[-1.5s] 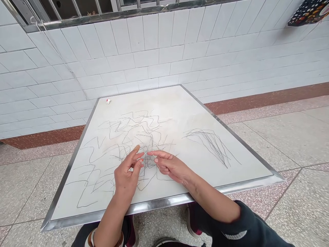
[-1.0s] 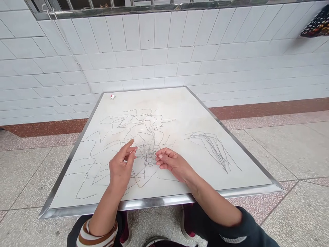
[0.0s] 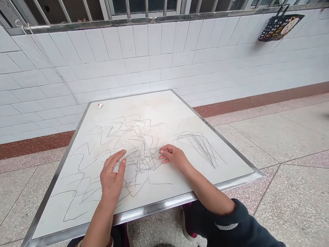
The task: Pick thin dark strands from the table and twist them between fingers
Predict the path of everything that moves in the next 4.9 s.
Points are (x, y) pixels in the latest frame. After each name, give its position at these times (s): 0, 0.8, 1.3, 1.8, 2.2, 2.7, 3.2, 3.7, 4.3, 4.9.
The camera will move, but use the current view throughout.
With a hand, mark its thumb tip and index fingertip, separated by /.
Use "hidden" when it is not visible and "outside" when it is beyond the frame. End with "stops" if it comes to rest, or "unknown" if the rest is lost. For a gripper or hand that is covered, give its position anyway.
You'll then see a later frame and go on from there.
thin dark wire strand: hidden hidden hidden hidden (187, 129) (166, 210) outside outside outside outside
left hand: (125, 160)/(125, 152) (138, 162)/(140, 156) (163, 180)/(168, 173) (161, 197)/(165, 184) (169, 215)/(170, 200) (152, 233)/(149, 201) outside/(151, 228) outside/(155, 241) outside/(109, 227) outside
right hand: (160, 151)/(161, 152) (186, 143)/(183, 143) (195, 140)/(193, 142) (191, 142)/(189, 144) (198, 138)/(192, 135) (188, 211)/(177, 202) outside/(171, 237) outside/(174, 246) outside/(119, 245) outside

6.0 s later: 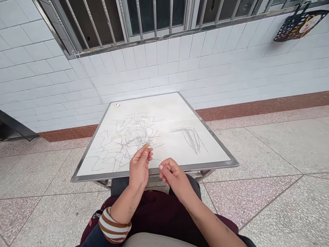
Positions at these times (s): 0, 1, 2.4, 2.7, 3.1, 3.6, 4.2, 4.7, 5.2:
thin dark wire strand: (156, 161) (121, 174) (123, 180) (128, 181) (126, 178) (129, 179) (131, 179) (131, 178) (133, 179)
left hand: (148, 151)/(148, 146) (117, 168)/(118, 160) (125, 174)/(127, 164) (131, 179)/(133, 169) (130, 177)/(132, 166) (130, 177)/(133, 166) (128, 174)/(132, 164) (126, 174)/(129, 162) (127, 177)/(133, 168)
right hand: (160, 165)/(160, 169) (127, 177)/(126, 174) (129, 179)/(130, 181) (130, 183)/(133, 186) (137, 175)/(135, 169) (137, 175)/(137, 161) (141, 169)/(141, 169) (145, 169)/(142, 171) (145, 170)/(139, 174)

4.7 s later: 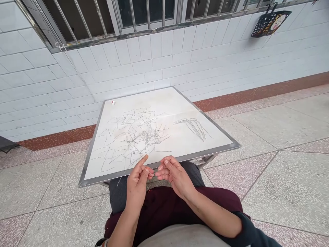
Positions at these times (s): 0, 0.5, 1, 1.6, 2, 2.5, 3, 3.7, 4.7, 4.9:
thin dark wire strand: (153, 172) (156, 172) (159, 173) (161, 171) (159, 173) (156, 135) hidden hidden hidden hidden
thin dark wire strand: hidden hidden hidden hidden hidden hidden hidden hidden (156, 155) (152, 162)
left hand: (148, 168)/(147, 156) (149, 171)/(151, 162) (159, 179)/(163, 172) (160, 177)/(162, 169) (159, 176)/(154, 164) (162, 182)/(163, 179) (160, 176)/(161, 175) (160, 172)/(160, 172) (139, 165)/(139, 157) (142, 169)/(141, 161)
right hand: (167, 160)/(162, 163) (169, 160)/(162, 166) (158, 164)/(157, 165) (161, 160)/(162, 160) (162, 158)/(162, 159) (160, 133)/(159, 133) (163, 127)/(161, 128) (191, 128)/(190, 129) (172, 166)/(169, 165) (166, 169)/(161, 164)

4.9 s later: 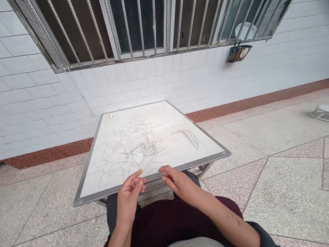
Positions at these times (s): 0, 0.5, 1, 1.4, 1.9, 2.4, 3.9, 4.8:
thin dark wire strand: (152, 173) (158, 183) (159, 185) (158, 184) (160, 184) (153, 182) (150, 183) (157, 190)
left hand: (143, 180)/(141, 172) (152, 188)/(151, 175) (155, 191)/(153, 176) (151, 191)/(150, 176) (159, 188)/(157, 175) (145, 179)/(146, 173) (140, 178)/(140, 173) (150, 184)/(149, 174)
right hand: (166, 179)/(160, 174) (164, 179)/(161, 180) (163, 181)/(161, 184) (166, 176)/(162, 179) (160, 178)/(162, 179) (156, 189)/(155, 193) (159, 182)/(154, 181) (161, 189)/(159, 192)

